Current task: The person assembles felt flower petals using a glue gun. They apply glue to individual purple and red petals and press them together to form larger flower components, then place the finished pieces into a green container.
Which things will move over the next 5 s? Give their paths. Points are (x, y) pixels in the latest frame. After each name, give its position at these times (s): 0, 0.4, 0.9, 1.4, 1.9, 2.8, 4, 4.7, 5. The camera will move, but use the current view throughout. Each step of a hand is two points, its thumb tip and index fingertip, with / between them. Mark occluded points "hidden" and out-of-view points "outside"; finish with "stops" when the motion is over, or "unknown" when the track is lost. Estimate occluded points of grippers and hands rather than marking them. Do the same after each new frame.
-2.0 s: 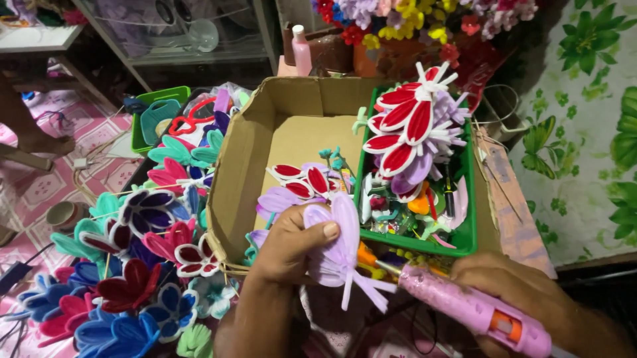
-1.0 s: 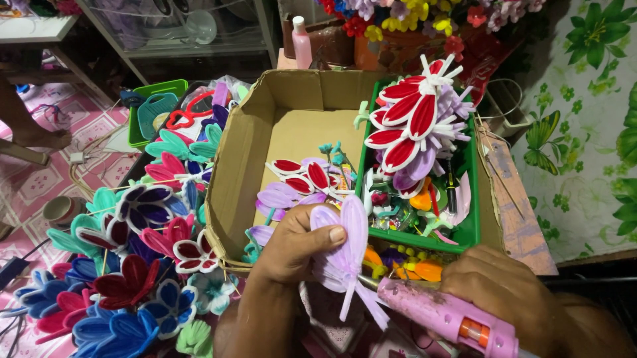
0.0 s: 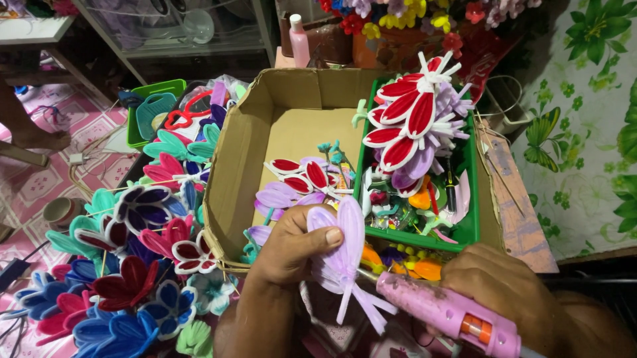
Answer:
pink glue gun: (443, 308) (443, 309) (448, 308) (458, 303) (465, 297) (459, 309) (445, 315) (459, 303) (468, 293)
right hand: (448, 322)/(442, 291) (459, 319)/(444, 290) (437, 318)/(442, 283) (436, 322)/(450, 283) (439, 317)/(456, 278) (436, 325)/(445, 284) (432, 335)/(440, 302) (432, 325)/(449, 283) (441, 317)/(458, 276)

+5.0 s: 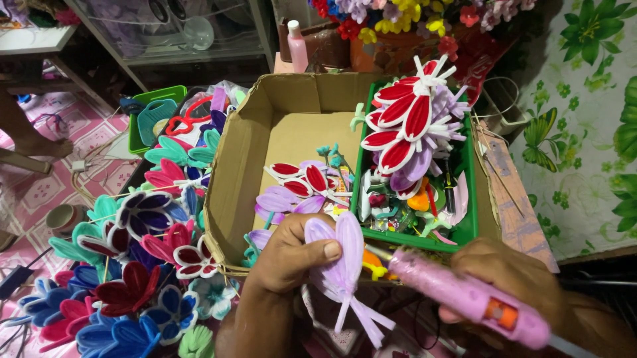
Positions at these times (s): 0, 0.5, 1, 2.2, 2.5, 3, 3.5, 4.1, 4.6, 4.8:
pink glue gun: (462, 294) (570, 224) (521, 242) (526, 250) stops
lavender multi-petal flower piece: (337, 265) (306, 250) (260, 226) (251, 235) (279, 226) (309, 222) (312, 224) stops
single lavender petal: hidden hidden hidden (288, 199) (384, 170) (353, 196) (358, 194) stops
left hand: (337, 247)/(336, 248) (303, 237)/(303, 239) (241, 212)/(243, 219) (230, 221)/(233, 218) (263, 209)/(264, 205) (300, 209)/(303, 205) (302, 209)/(306, 207) (309, 211)/(314, 210) stops
right hand: (438, 319)/(454, 278) (548, 235)/(552, 248) (525, 230)/(520, 208) (301, 207)/(298, 204) (387, 185)/(382, 179) (352, 218)/(349, 209) (353, 215)/(356, 213) (353, 215)/(355, 210) (350, 215)/(353, 211) (350, 216)/(355, 216)

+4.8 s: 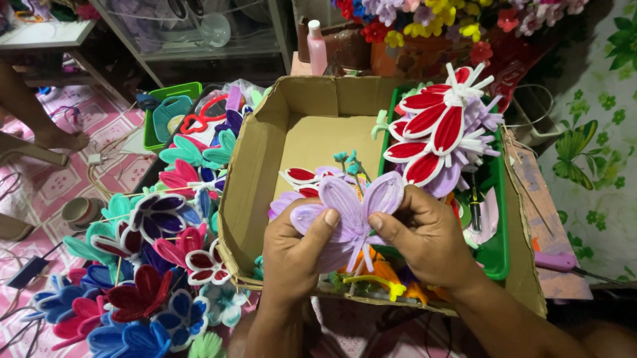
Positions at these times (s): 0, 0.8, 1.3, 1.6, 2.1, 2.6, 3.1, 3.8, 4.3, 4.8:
left hand: (331, 214)/(336, 210) (338, 216)/(337, 228) (342, 216)/(337, 229) (344, 216)/(340, 229) (345, 216)/(342, 227) (341, 214)/(340, 204) (344, 214)/(342, 205) (342, 212)/(343, 209) stops

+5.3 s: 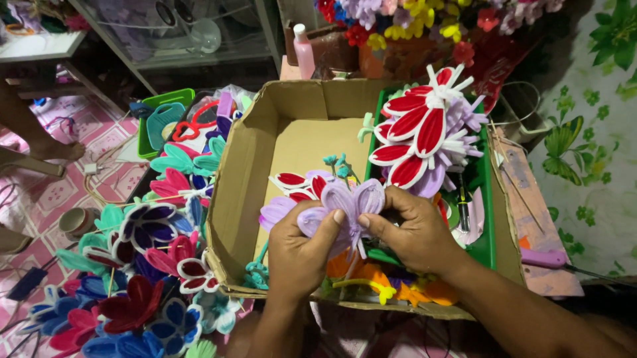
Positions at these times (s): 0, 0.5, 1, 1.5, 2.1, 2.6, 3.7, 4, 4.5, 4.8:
lavender multi-petal flower piece: (338, 219) (338, 221) (339, 219) (337, 221) (342, 214) (335, 217) (350, 241) stops
single lavender petal: (369, 200) (371, 200) (370, 201) (368, 204) (370, 194) (365, 198) (381, 221) stops
left hand: (338, 213)/(336, 219) (338, 216)/(336, 222) (338, 217)/(338, 221) (336, 219)/(337, 229) (343, 209)/(337, 211) (335, 214)/(331, 215) (349, 238)/(349, 244) stops
right hand: (362, 219)/(369, 220) (363, 221)/(367, 221) (364, 222)/(365, 221) (361, 225)/(361, 222) (360, 215)/(365, 213) (360, 218)/(363, 217) (374, 242)/(378, 241) stops

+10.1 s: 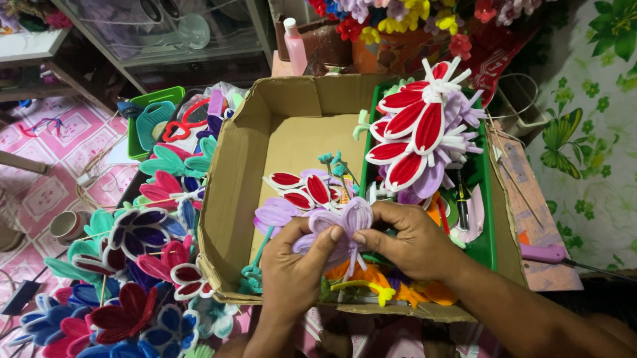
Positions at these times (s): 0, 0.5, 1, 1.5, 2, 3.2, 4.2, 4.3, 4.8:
lavender multi-petal flower piece: (332, 235) (327, 234) (332, 234) (338, 229) (369, 254) (417, 205) stops
single lavender petal: (357, 216) (351, 211) (358, 202) (371, 200) (333, 197) hidden hidden hidden hidden
left hand: (336, 230)/(333, 231) (327, 225)/(326, 227) (327, 233)/(324, 223) (337, 235)/(341, 228) (352, 260)/(293, 187) unknown
right hand: (356, 236)/(349, 230) (355, 236)/(347, 232) (363, 230)/(359, 230) (362, 236)/(356, 223) (377, 253)/(385, 230) (532, 174)/(539, 148) (337, 280)/(340, 274) (312, 245)/(314, 242) (321, 236)/(320, 231)

